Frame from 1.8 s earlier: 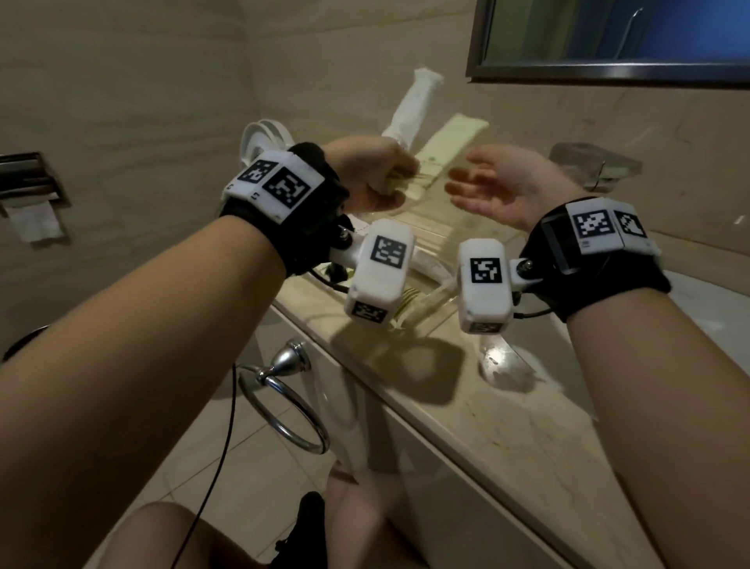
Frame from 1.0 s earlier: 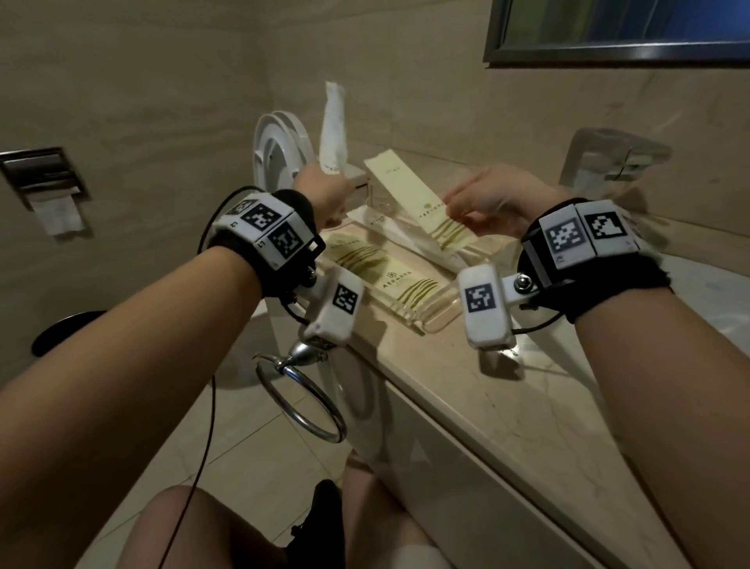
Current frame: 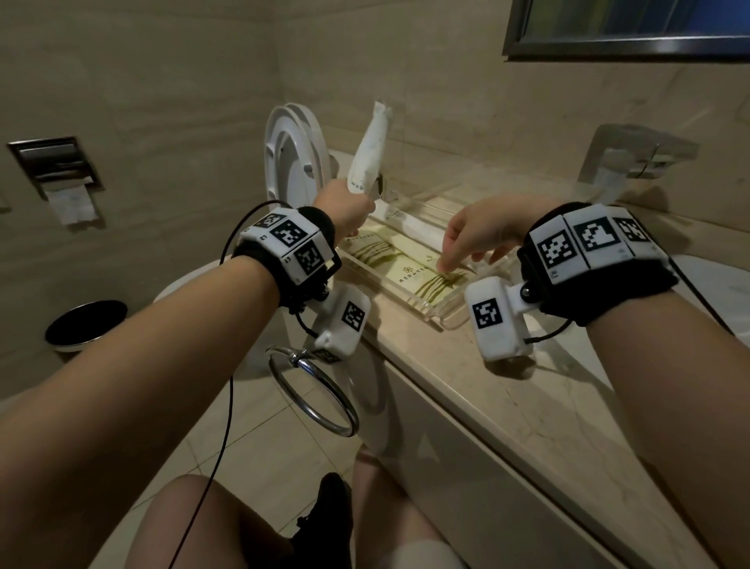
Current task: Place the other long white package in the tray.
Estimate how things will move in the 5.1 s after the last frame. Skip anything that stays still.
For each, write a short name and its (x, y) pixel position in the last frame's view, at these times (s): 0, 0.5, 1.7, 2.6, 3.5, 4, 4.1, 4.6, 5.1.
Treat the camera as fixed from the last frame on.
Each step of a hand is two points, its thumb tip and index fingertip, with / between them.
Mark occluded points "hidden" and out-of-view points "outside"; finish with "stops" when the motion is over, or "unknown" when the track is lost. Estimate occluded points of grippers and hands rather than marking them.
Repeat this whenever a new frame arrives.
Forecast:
long white package: (368, 155) (403, 198) (422, 155) (447, 174) (424, 186) (449, 207) (446, 207) (446, 220) (447, 231)
long narrow yellow package: (412, 248) (412, 251) (432, 253) stops
left hand: (371, 203)/(361, 193) (400, 255)/(382, 250) (389, 208)/(393, 195) (377, 201)/(383, 195) (348, 181)/(340, 160) (383, 211)/(385, 191) (393, 220)/(398, 194) (398, 236)/(415, 193) (388, 224)/(421, 199)
right hand: (431, 270)/(446, 263) (417, 271)/(440, 270) (425, 186)/(427, 200) (456, 177)/(458, 177) (490, 198)/(487, 210) (499, 212)/(505, 218) (497, 214)/(507, 209) (490, 237)/(478, 230) (501, 244)/(470, 243)

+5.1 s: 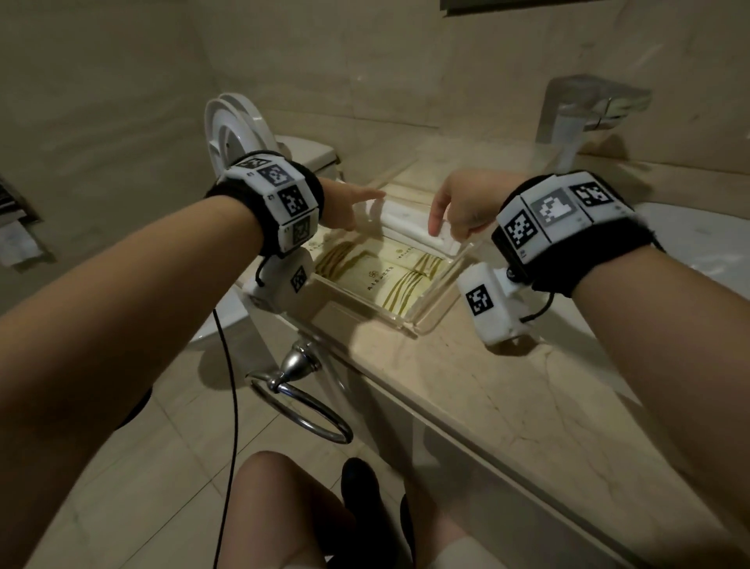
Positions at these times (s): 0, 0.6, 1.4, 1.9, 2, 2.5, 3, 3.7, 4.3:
long white package: (408, 223) (381, 214) (392, 211) (392, 216) (390, 214) (393, 207) (396, 212) (396, 217) (414, 226)
left hand: (346, 226)/(377, 191) (338, 196)/(324, 191) (345, 185)/(336, 191) (335, 193)/(331, 206) (338, 192)/(329, 206) (345, 189)/(343, 195) (352, 194)/(350, 197) (348, 200)/(351, 200) (380, 148)/(369, 154)
right hand: (464, 231)/(433, 233) (420, 237)/(421, 224) (431, 221)/(422, 233) (448, 224)/(420, 233) (446, 219)/(416, 233) (450, 210)/(419, 227) (441, 219)/(421, 231) (450, 231)/(432, 230) (467, 197)/(445, 200)

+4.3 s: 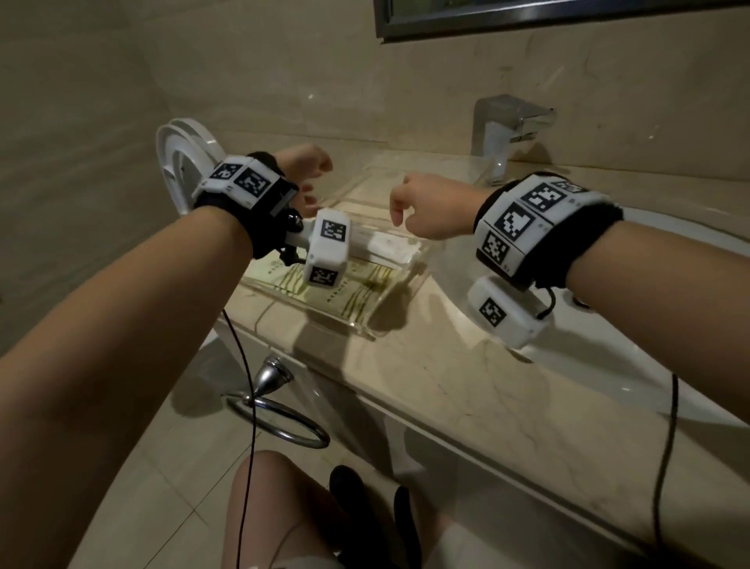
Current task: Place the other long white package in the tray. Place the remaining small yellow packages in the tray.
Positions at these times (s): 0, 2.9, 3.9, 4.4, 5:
left hand: (329, 171)/(320, 176) outside outside outside outside
right hand: (408, 211)/(392, 215) outside outside outside outside

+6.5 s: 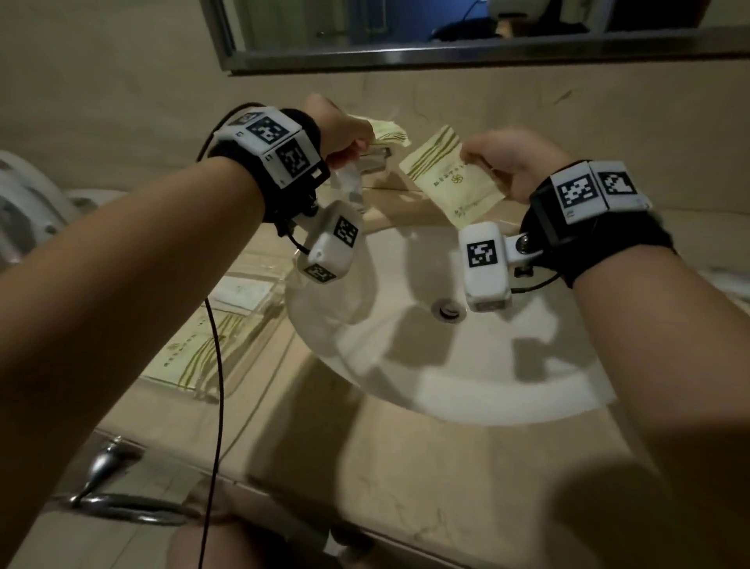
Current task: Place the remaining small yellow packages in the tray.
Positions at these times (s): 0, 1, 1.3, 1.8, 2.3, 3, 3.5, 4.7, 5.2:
yellow striped sachet: (451, 178) (206, 236) (157, 294) (156, 362) (170, 352) (168, 359) (177, 356) stops
small yellow striped sachet: (386, 133) (133, 178) (91, 199) (71, 225) (78, 238) (75, 232) (65, 231) (103, 263) (103, 264)
left hand: (371, 140)/(367, 146) (139, 194)/(131, 201) (99, 214)/(93, 221) (78, 236)/(69, 243) (83, 248)/(76, 257) (73, 244)/(67, 254) (61, 246)/(54, 253) (100, 247)/(102, 257) (104, 248)/(109, 255)
right hand: (460, 159)/(458, 165) (201, 207)/(193, 202) (152, 268)/(147, 274) (144, 341)/(138, 370) (168, 333)/(199, 313) (161, 339)/(168, 319) (125, 324)/(132, 315) (138, 239)/(134, 223) (140, 289)/(141, 294)

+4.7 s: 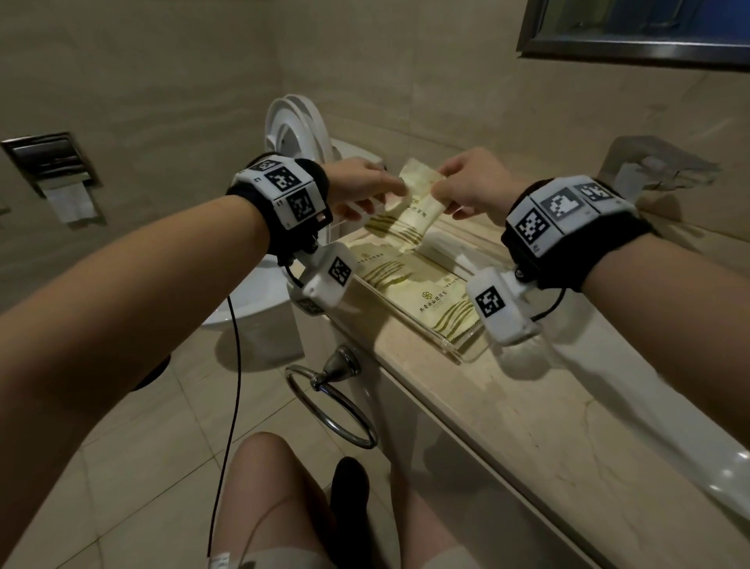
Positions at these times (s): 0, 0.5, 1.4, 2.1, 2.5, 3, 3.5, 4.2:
small yellow striped sachet: (409, 205) (421, 207) (391, 268) (394, 262) (394, 262) hidden hidden hidden
left hand: (410, 192)/(401, 200) (411, 193)/(415, 200) (403, 279)/(390, 276) (454, 308)/(445, 269) (457, 326)/(446, 271) (463, 310)/(451, 253) (535, 247)/(532, 218) (691, 253)/(711, 259)
right hand: (435, 193)/(430, 178) (429, 237)/(430, 242) (464, 312)/(491, 310) (476, 303)/(487, 299) (475, 306)/(497, 304) (491, 284)/(494, 287) (565, 257)/(562, 261) outside

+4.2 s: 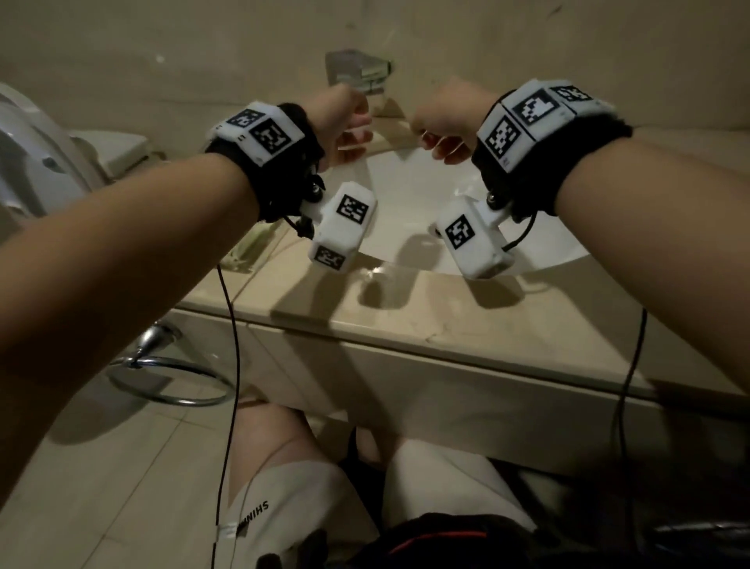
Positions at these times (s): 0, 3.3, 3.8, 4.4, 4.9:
yellow striped sachet: hidden (644, 142) (624, 113) (534, 75) (426, 79)
small narrow yellow packet: hidden hidden (687, 184) (598, 132) (479, 128)
left hand: (365, 118)/(369, 116) (633, 156)/(634, 158) (612, 128)/(610, 126) (526, 89)/(521, 85) (422, 90)/(415, 87)

